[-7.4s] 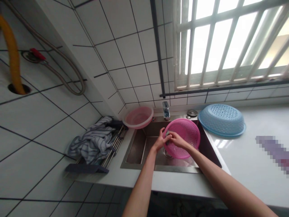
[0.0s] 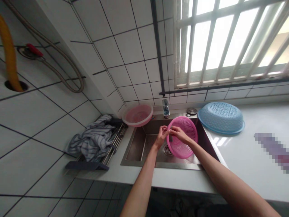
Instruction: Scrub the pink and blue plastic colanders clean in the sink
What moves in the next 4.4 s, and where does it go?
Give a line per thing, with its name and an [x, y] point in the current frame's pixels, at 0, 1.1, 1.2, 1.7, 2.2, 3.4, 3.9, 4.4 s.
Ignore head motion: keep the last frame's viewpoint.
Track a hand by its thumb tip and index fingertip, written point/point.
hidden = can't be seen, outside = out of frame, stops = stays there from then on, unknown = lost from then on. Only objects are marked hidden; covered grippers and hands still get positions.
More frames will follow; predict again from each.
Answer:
bright pink plastic colander: [182, 137] [183, 140] [179, 137] [182, 141] [183, 142] [180, 143] stops
dark green scouring pad: [171, 137] [167, 143] [165, 143] [167, 145] [168, 140] [165, 142] stops
left hand: [170, 131]/[168, 126] [166, 128]/[168, 126] [164, 127]/[167, 125] [167, 129]/[170, 126] stops
right hand: [169, 131]/[169, 133] [165, 137]/[165, 139] [162, 141]/[164, 143] [164, 140]/[165, 142] [166, 135]/[166, 137] [164, 135]/[165, 137] stops

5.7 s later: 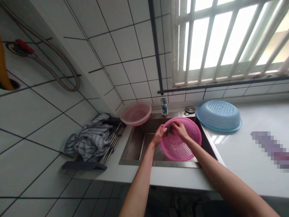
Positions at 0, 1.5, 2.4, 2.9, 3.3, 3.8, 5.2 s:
dark green scouring pad: [170, 129] [168, 130] [164, 143] [164, 143] [164, 141] [166, 139] [171, 128]
right hand: [171, 124]/[170, 127] [168, 127]/[168, 129] [162, 136]/[163, 138] [162, 137]/[162, 138] [163, 135]/[164, 137] [164, 134]/[165, 136] [173, 122]/[173, 125]

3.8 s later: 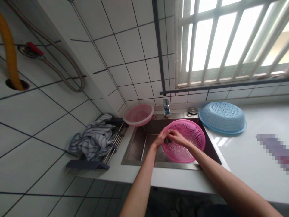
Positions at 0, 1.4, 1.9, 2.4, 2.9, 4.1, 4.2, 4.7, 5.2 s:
dark green scouring pad: [168, 139] [173, 128] [174, 128] [174, 130] [173, 130] [168, 141] [166, 144] [165, 147] [166, 144]
right hand: [167, 135]/[167, 136] [175, 123]/[176, 125] [175, 123]/[175, 125] [174, 124]/[174, 126] [174, 124]/[174, 127] [166, 136]/[166, 138] [165, 138]/[165, 140] [163, 140]/[163, 142] [163, 138]/[164, 139]

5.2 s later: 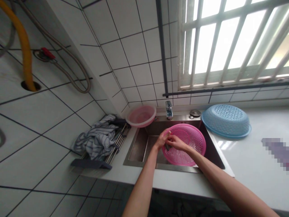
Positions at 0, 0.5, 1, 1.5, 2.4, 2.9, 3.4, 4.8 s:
bright pink plastic colander: [184, 145] [183, 145] [184, 143] [185, 144] [187, 142] [186, 140] [187, 142] [185, 144]
dark green scouring pad: [168, 146] [168, 146] [169, 143] [169, 143] [174, 132] [172, 132] [174, 132] [170, 139]
left hand: [171, 132]/[173, 130] [171, 132]/[173, 129] [171, 131]/[173, 128] [171, 131]/[173, 129] [171, 131]/[173, 128] [175, 136]/[171, 128] [170, 130]/[173, 128] [170, 131]/[173, 130]
right hand: [165, 139]/[166, 141] [165, 139]/[166, 141] [167, 137]/[167, 139] [167, 136]/[167, 138] [175, 128]/[174, 130] [173, 130]/[173, 132] [175, 126]/[176, 129] [170, 133]/[169, 135]

